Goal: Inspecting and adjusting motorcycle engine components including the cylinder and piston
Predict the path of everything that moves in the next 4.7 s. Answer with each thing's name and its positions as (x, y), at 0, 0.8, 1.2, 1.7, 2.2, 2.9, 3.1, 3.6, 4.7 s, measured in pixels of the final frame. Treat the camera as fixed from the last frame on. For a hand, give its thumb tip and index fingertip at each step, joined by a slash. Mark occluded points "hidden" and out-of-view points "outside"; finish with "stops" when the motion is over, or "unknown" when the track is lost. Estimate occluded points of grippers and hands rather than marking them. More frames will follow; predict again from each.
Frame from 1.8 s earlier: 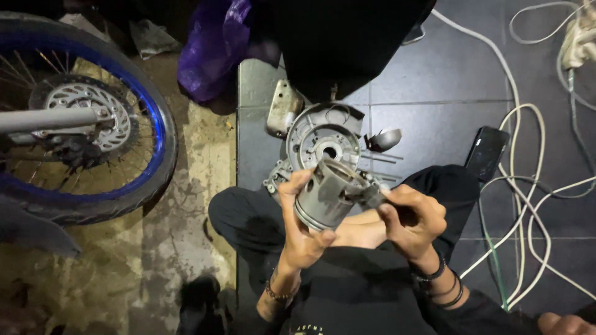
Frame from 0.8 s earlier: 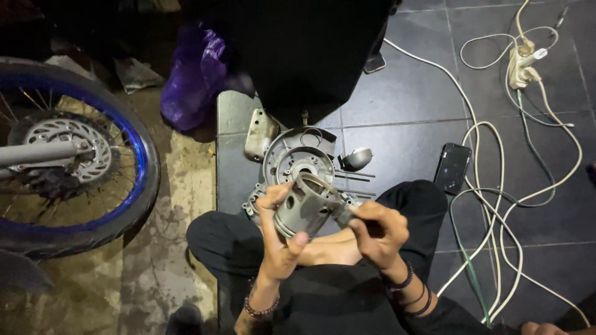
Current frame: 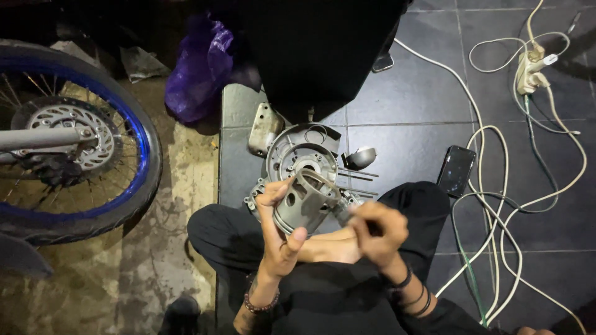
flat metal file with sandpaper: (346, 216) (340, 220) (342, 225) (349, 213) (349, 211) (334, 231) (335, 230) (348, 217) (345, 212)
left hand: (305, 232)/(287, 188) (303, 230)/(284, 187) (305, 233)/(288, 191) (304, 234)/(285, 193) (307, 235)/(287, 191) (305, 235)/(286, 194) (303, 234)/(286, 191) (306, 236)/(287, 193) (297, 221)/(286, 176)
right hand: (351, 219)/(353, 210) (347, 221)/(352, 219) (346, 226)/(345, 221) (348, 215)/(353, 207) (349, 213)/(356, 209) (335, 238)/(336, 227) (338, 236)/(337, 224) (345, 220)/(351, 212) (341, 222)/(347, 216)

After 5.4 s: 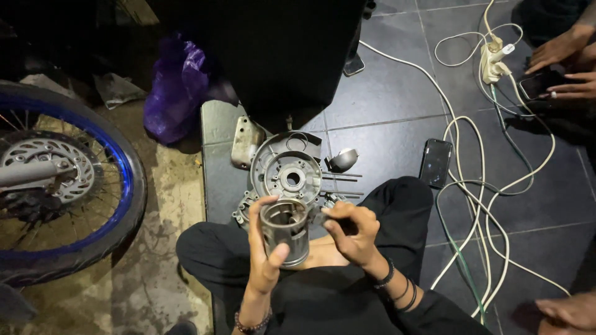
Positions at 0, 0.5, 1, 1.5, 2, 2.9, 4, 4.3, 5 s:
silver metal piston: (286, 233) (271, 229) (273, 229) (279, 234) (277, 232) (278, 233) (280, 235) stops
flat metal file with sandpaper: (325, 220) (308, 246) (310, 238) (316, 233) (308, 241) (313, 231) (313, 246) (316, 244) (317, 228)
left hand: (287, 248)/(273, 196) (273, 243)/(255, 196) (276, 243)/(258, 196) (283, 250)/(270, 197) (282, 247)/(264, 193) (277, 245)/(268, 200) (280, 248)/(270, 201) stops
right hand: (323, 223)/(327, 214) (309, 252)/(315, 245) (310, 244)/(313, 235) (316, 235)/(318, 227) (312, 245)/(314, 234) (316, 232)/(317, 223) (318, 246)/(316, 240) (319, 247)/(319, 239) (323, 232)/(324, 223)

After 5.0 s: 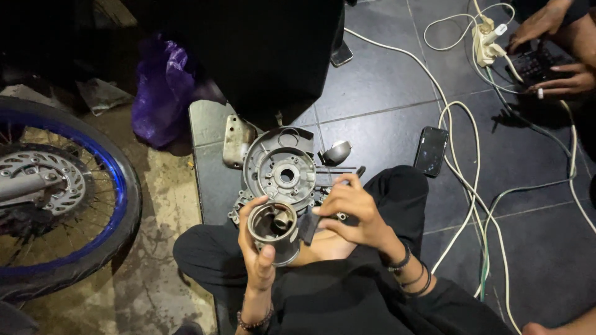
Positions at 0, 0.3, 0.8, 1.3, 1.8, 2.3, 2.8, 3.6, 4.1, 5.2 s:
flat metal file with sandpaper: (312, 221) (313, 221) (314, 232) (310, 253) (308, 257) (315, 232) (314, 224) (317, 242) (315, 254) (317, 231)
left hand: (271, 247)/(264, 199) (276, 247)/(268, 199) (275, 249)/(268, 200) (277, 249)/(269, 200) (276, 251)/(268, 202) (272, 253)/(269, 202) (272, 251)/(271, 199) (274, 256)/(279, 202) stops
right hand: (318, 225)/(318, 216) (317, 222)/(319, 213) (319, 233)/(317, 224) (317, 245)/(314, 240) (312, 256)/(308, 243) (319, 234)/(316, 226) (321, 222)/(319, 215) (324, 236)/(318, 232) (316, 249)/(316, 244) (322, 231)/(322, 224)

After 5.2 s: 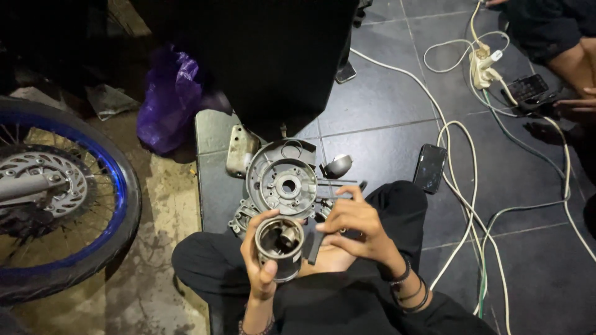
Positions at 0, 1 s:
flat metal file with sandpaper: (316, 241) (309, 264)
right hand: (321, 241)/(321, 234) (312, 262)/(320, 257)

